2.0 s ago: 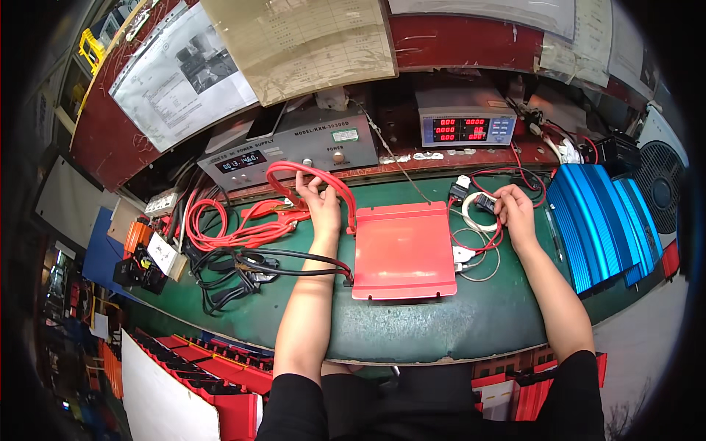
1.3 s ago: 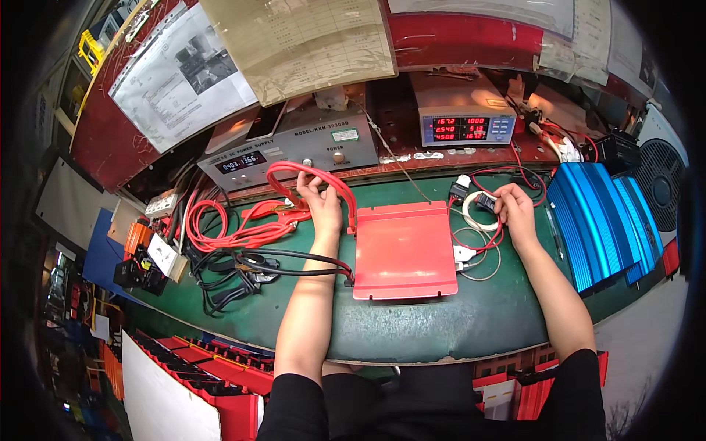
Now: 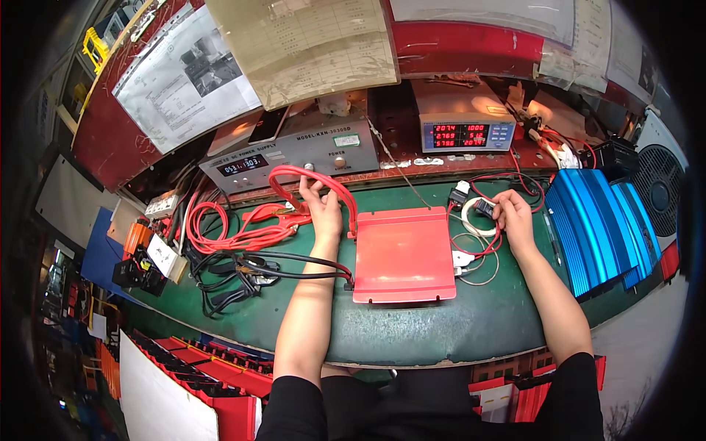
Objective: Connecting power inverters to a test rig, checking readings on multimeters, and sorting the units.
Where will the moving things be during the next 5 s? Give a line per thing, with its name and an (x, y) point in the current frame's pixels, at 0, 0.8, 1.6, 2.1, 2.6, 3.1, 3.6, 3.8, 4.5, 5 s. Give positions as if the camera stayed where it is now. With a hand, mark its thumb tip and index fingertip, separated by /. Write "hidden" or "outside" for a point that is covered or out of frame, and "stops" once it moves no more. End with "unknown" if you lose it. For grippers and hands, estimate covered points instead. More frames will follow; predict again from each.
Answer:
right hand: (501, 196)/(494, 201) (500, 196)/(494, 201) (492, 209)/(496, 198) (482, 211)/(483, 211) (487, 200)/(480, 207) (494, 199)/(487, 209) stops

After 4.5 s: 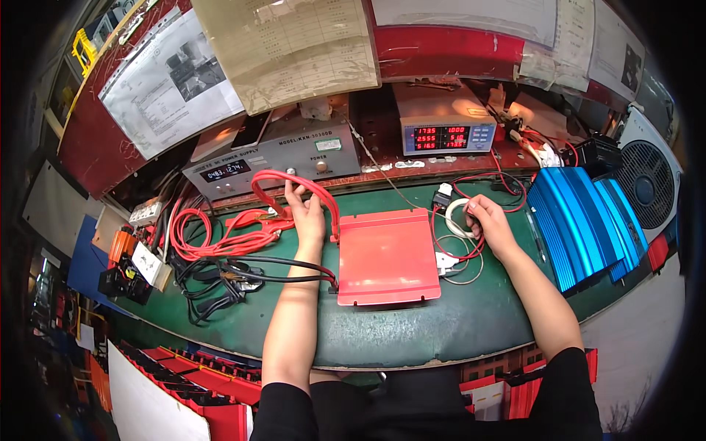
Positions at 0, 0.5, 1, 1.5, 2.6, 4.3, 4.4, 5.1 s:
red power inverter: (387, 257) (387, 257) (387, 257) (387, 257) (385, 258) (365, 272) stops
black double test cable: (281, 269) (281, 269) (281, 269) (281, 269) (281, 269) (281, 269) (281, 269) (291, 228)
white plug with red wires: (447, 261) (447, 261) (447, 261) (447, 261) (436, 270) hidden hidden (458, 265)
left hand: (314, 191)/(291, 178) (317, 192)/(288, 176) (315, 193)/(292, 179) (307, 191)/(287, 178) (435, 316)/(431, 290) (338, 287)/(342, 289) (339, 285)/(342, 286) (348, 232)/(344, 232)
right hand: (470, 202)/(467, 212) (471, 202)/(467, 212) (469, 204)/(466, 213) (457, 206)/(455, 208) (434, 277)/(436, 265) (404, 287)/(401, 260) (387, 293)/(384, 261) (343, 223)/(348, 210)

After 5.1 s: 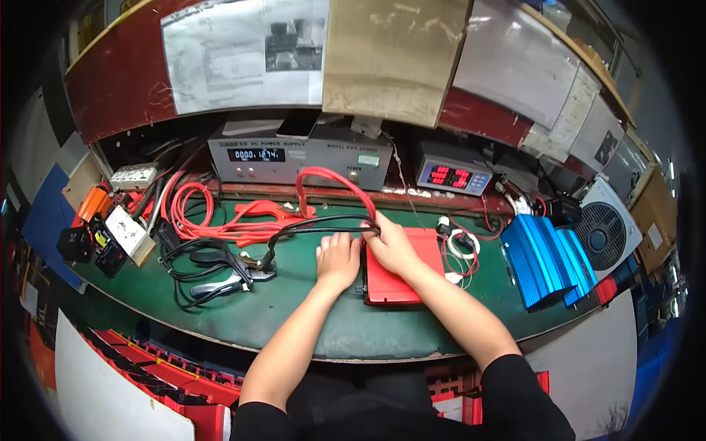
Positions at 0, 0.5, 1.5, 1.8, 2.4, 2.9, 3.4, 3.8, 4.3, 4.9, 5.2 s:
red power inverter: (404, 267) (404, 267) (434, 305) (429, 344) (300, 361) (77, 383) (83, 394) (84, 393) (64, 365) (50, 326) (48, 326)
black double test cable: (320, 224) (324, 223) (340, 247) stops
left hand: (357, 241)/(350, 241) (355, 240)/(352, 244) (431, 373)/(400, 324) (417, 392)/(407, 362) (287, 396)/(281, 372) (85, 405)/(77, 397) (91, 401)/(85, 410) (94, 402)/(86, 413) (71, 366)/(64, 382) (55, 325)/(48, 346) (53, 327)/(46, 347)
right hand: (364, 230)/(367, 220) (374, 224)/(375, 205) (486, 297)/(471, 284) (487, 353)/(474, 337) (393, 407)/(377, 398) (402, 363)/(391, 358) (341, 400)/(323, 397) outside outside outside outside

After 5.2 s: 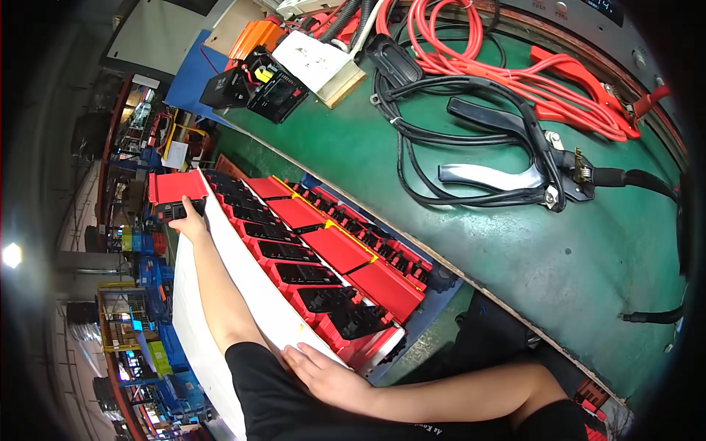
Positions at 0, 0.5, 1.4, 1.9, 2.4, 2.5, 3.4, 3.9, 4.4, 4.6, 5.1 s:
red power inverter: hidden hidden hidden hidden hidden (557, 419) (575, 418) hidden (658, 251) (650, 242) (631, 237)
left hand: (185, 192)/(173, 214) (187, 190)/(178, 209) (296, 329)/(262, 308) (495, 230)/(515, 215) (478, 221)/(493, 206) (479, 226)/(499, 211) (548, 416)/(578, 379) (633, 268)/(633, 266) (646, 172)/(637, 163) (634, 167)/(629, 157) (636, 172)/(627, 168)
right hand: (312, 380)/(290, 355) (313, 379)/(297, 357) (384, 408)/(376, 397) (569, 410)/(575, 407) (550, 412)/(564, 419) (550, 413)/(563, 422) unknown

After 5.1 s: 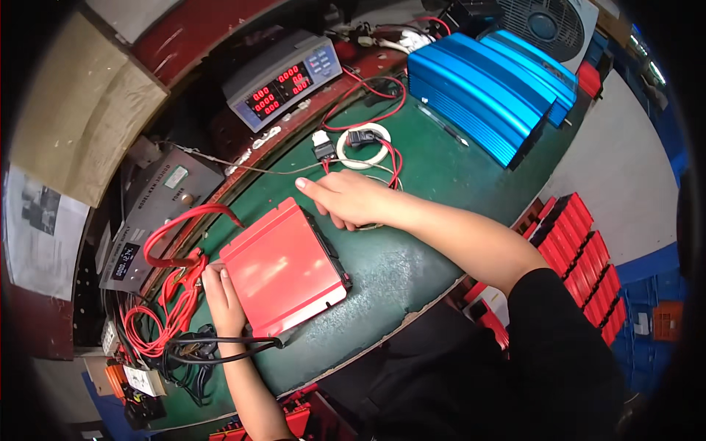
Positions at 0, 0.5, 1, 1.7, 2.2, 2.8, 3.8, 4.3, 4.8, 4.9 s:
red power inverter: (282, 268) (283, 273) (283, 265) (270, 276) (279, 232) (278, 227) (278, 231) (276, 251) stops
thick red test cable: (182, 218) (182, 218) (182, 218) (182, 218) (182, 218) (182, 218) (182, 218) (182, 218) (183, 200) (185, 199)
left hand: (222, 270)/(226, 269) (209, 269)/(227, 270) (220, 263)/(230, 266) (215, 259)/(233, 268) (254, 276)/(258, 277) (250, 269)/(258, 277) (258, 263)/(265, 278) (245, 249)/(238, 238) (241, 249)/(239, 248) (241, 249)/(242, 250)
right hand: (300, 181)/(333, 216) (295, 224)/(334, 233) (323, 275)/(368, 279) (317, 319)/(274, 300) (325, 261)/(279, 243) (324, 259)/(279, 240) (330, 253)/(283, 236) (254, 218)/(233, 184) (235, 197)/(241, 179) (239, 201)/(247, 189)

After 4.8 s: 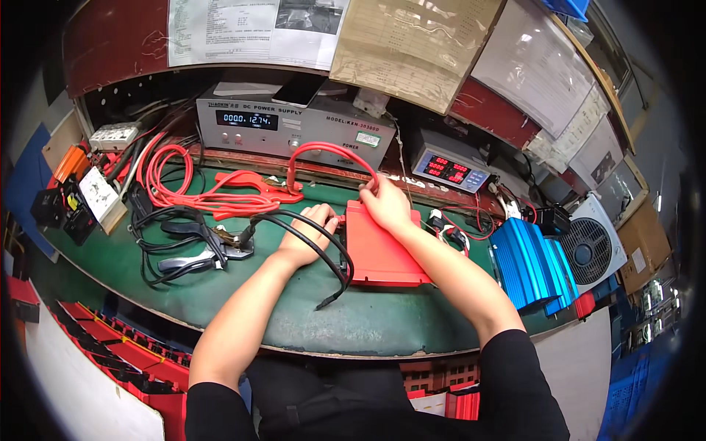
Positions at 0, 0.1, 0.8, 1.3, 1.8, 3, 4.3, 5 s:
right hand: (364, 189)/(370, 184) (361, 194)/(367, 193) (349, 202)/(353, 203) (344, 212)/(349, 207) (339, 214)/(348, 208) (343, 207)/(349, 204) (348, 206)/(350, 201) (349, 207)/(352, 203)

